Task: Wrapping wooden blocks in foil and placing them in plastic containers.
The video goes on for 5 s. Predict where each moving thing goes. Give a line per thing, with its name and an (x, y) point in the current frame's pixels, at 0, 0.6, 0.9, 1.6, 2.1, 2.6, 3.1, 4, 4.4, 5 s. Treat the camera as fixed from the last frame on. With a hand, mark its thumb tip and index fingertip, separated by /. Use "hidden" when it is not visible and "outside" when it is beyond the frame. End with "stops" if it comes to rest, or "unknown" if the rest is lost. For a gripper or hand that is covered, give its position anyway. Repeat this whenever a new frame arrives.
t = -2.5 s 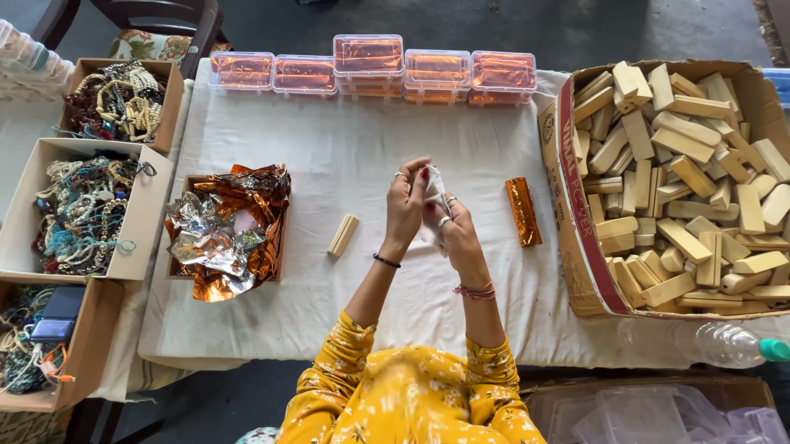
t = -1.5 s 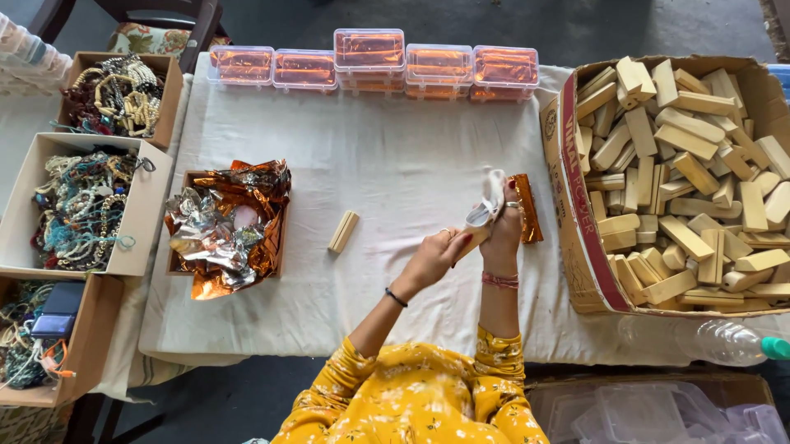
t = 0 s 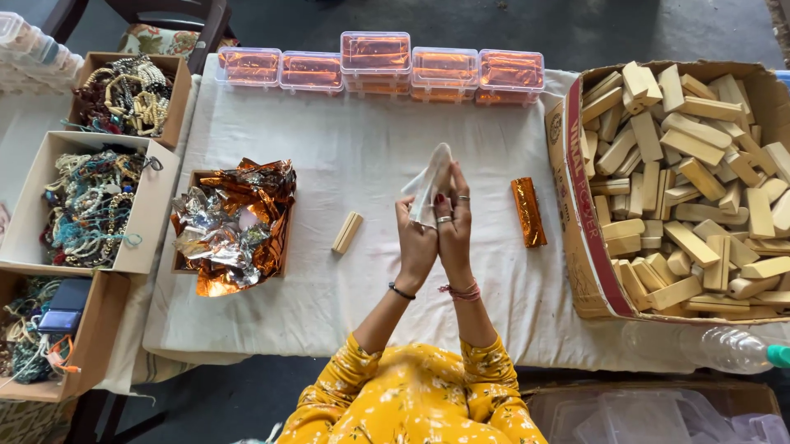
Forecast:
pale wooden block: hidden (460, 239) (466, 234) (419, 182) (443, 227) (443, 221) (441, 209) (456, 220) (447, 204) (444, 214)
white cloth: (431, 185) (479, 212) (491, 214) (426, 209) (458, 198) (463, 190) (457, 191) (473, 187) (451, 180) (427, 199)
left hand: (434, 210)/(430, 191) (448, 231)/(451, 228) (458, 245)/(455, 231) (446, 234)/(396, 171) (443, 236)/(433, 215) (448, 229)/(439, 223) (442, 215)/(432, 222) (453, 241)/(440, 242) (441, 221)/(434, 244) (419, 215)/(410, 187)
right hand: (443, 197)/(452, 169) (496, 194)/(482, 198) (511, 194)/(499, 202) (445, 197)/(428, 198) (468, 190)/(464, 195) (481, 195)/(472, 182) (480, 195)/(461, 184) (484, 197)/(471, 190) (472, 189)/(446, 185) (446, 197)/(440, 210)

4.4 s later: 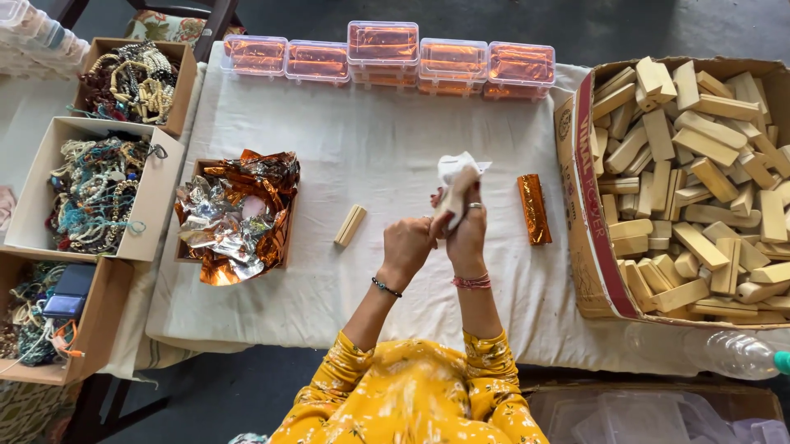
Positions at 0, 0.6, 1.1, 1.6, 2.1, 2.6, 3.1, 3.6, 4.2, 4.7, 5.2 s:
pale wooden block: (454, 200) (451, 209) (449, 217) (455, 227) (438, 238) (425, 247) (415, 254) (366, 229) stops
white cloth: (459, 175) (434, 193) (460, 180) (461, 176) (437, 174) (430, 208) (452, 205) (509, 230) (520, 239) (513, 239) (513, 239)
left hand: (447, 216)/(439, 239) (425, 210)/(417, 182) (457, 228)/(436, 216) (446, 217)/(450, 248) (432, 190)/(425, 192) (421, 213)/(436, 211) (398, 232)/(419, 237) (375, 237)/(358, 224) (362, 270)/(342, 253) (363, 282)/(344, 259) (362, 282)/(344, 259)
right hand: (480, 185)/(453, 180) (454, 193)/(447, 205) (474, 185)/(471, 192) (480, 188)/(469, 183) (436, 196)/(434, 192) (428, 210)/(437, 219) (459, 206)/(458, 213) (512, 238)/(538, 231) (474, 235)/(499, 219) (470, 239)/(491, 223) (459, 263)/(484, 243)

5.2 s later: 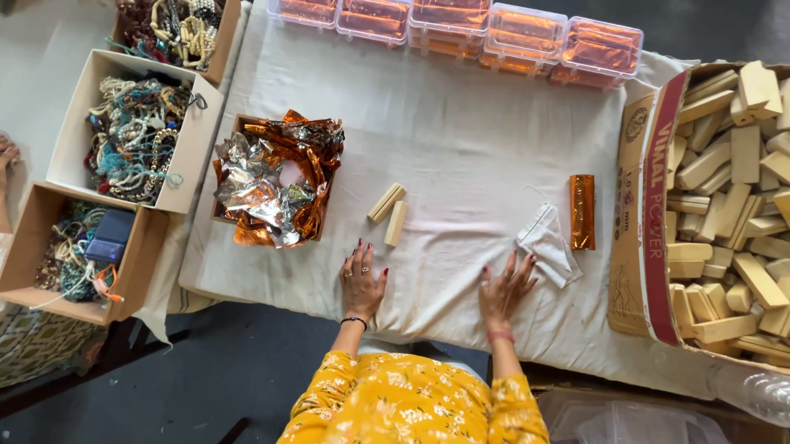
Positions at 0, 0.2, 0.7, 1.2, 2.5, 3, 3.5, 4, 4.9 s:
pale wooden block: (395, 223) (395, 223) (395, 223) (398, 215) (413, 226) stops
pale wooden block: (385, 202) (385, 202) (385, 202) (389, 201) (404, 203) stops
orange and silver foil sheet: hidden hidden hidden hidden hidden (300, 212) (308, 212) (316, 221) (452, 218)
left hand: (385, 272)/(370, 248) (383, 272)/(368, 248) (383, 272)/(369, 248) (401, 224)/(376, 203) (267, 213)/(263, 211) (264, 212)/(253, 205) (270, 205)/(265, 208) (301, 217)/(305, 207) (389, 163)/(385, 118)
right hand: (487, 266)/(518, 250) (489, 296)/(517, 278) (507, 299)/(532, 285) (505, 301)/(531, 287) (325, 246)/(320, 230) (316, 229)/(308, 206) (335, 233)/(323, 221) (337, 231)/(331, 228) (468, 256)/(469, 252)

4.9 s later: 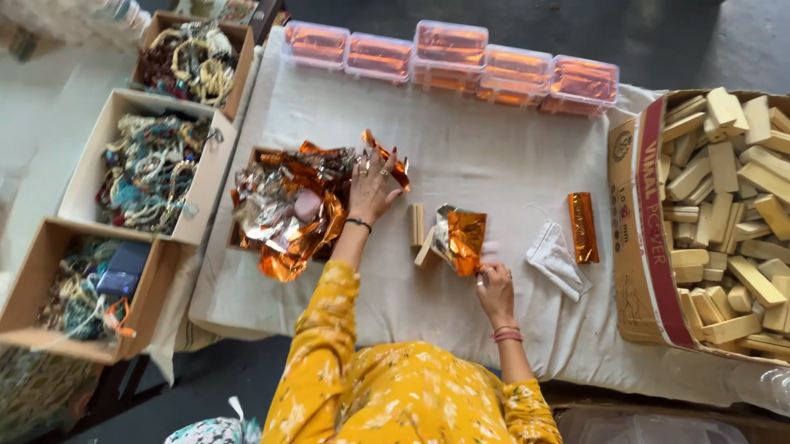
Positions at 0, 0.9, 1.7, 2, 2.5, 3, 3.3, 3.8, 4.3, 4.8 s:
orange and silver foil sheet: (460, 239) (460, 249) (456, 250) (457, 251) (455, 250) (456, 249) (456, 248) (457, 250) (458, 249) (449, 256)
crumpled orange and silver foil sheet: (385, 162) (385, 222) (321, 243) (322, 243) (319, 236) (311, 252) (314, 240) (319, 243) (315, 243) (323, 238)
left hand: (399, 189)/(394, 148) (390, 250)/(386, 246) (334, 269)/(328, 253) (350, 258)/(328, 253) (348, 254)/(322, 252) (298, 264)/(286, 253) (325, 256)/(324, 248) (333, 275)/(328, 262) (329, 266)/(325, 258) (347, 271)/(331, 254)

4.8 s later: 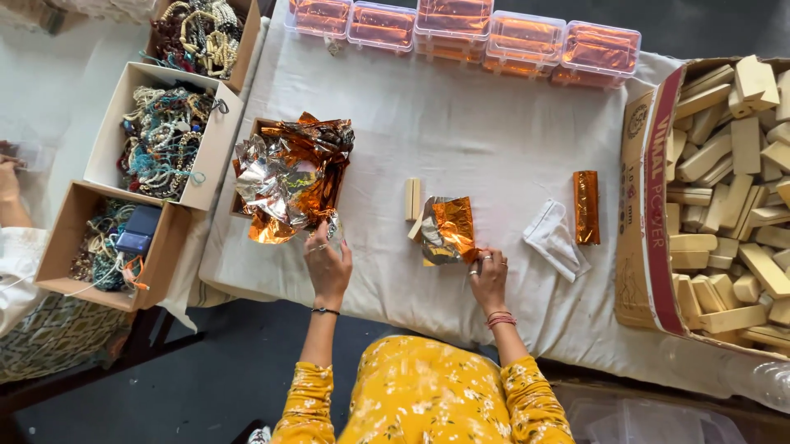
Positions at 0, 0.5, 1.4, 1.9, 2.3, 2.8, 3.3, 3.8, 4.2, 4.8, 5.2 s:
orange and silver foil sheet: (448, 231) (450, 231) (454, 231) (453, 232) (452, 229) (453, 231) (459, 227) (452, 230) (451, 231) (467, 218) (464, 202)
crumpled orange and silver foil sheet: (316, 207) (316, 211) (271, 226) (290, 233) (310, 211) (295, 201) (305, 202) (303, 204) (306, 206) (309, 199) (451, 197)
left hand: (340, 241)/(323, 224) (339, 238)/(314, 204) (267, 248)/(268, 246) (275, 251)/(269, 239) (325, 237)/(319, 224) (317, 226)/(312, 216) (316, 227)/(310, 217) (325, 230)/(324, 224) (334, 241)/(321, 230) (324, 224)/(309, 213) (445, 206)/(441, 200)
right hand: (476, 262)/(479, 254) (476, 263)/(478, 254) (477, 264)/(480, 256) (478, 264)/(482, 256) (476, 265)/(480, 256) (477, 265)/(481, 255) (476, 265)/(479, 257) (476, 263)/(479, 256) (476, 264)/(478, 256) (491, 247)/(495, 243) (473, 248)/(475, 240)

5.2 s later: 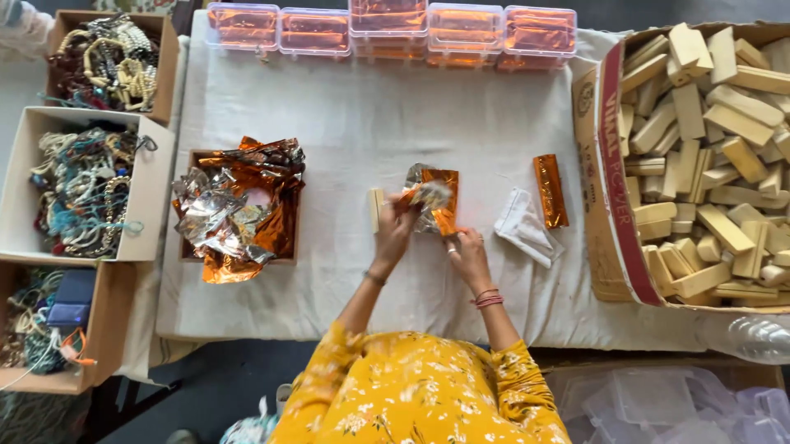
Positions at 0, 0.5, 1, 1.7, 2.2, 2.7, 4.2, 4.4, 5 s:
orange and silver foil sheet: (434, 199) (438, 181) (436, 190) (434, 193) (419, 196) (416, 197) (425, 176) (427, 172) (435, 191)
crumpled orange and silver foil sheet: (422, 197) (433, 197) (647, 214) (627, 199) hidden hidden hidden hidden hidden
left hand: (417, 207)/(412, 201) (429, 209)/(428, 203) (432, 208)/(430, 194) (431, 208)/(429, 194) (439, 220)/(422, 212) (438, 227)/(415, 214) (446, 240)/(437, 196) (459, 230)/(441, 193) (444, 261)/(430, 231)
right hand: (450, 242)/(451, 234) (437, 213)/(441, 190) (657, 232)/(651, 222) (524, 212)/(538, 205) (372, 76)/(367, 65) (402, 116)/(377, 110) (460, 169)/(463, 158) (453, 172)/(460, 155) (418, 199)/(431, 167)

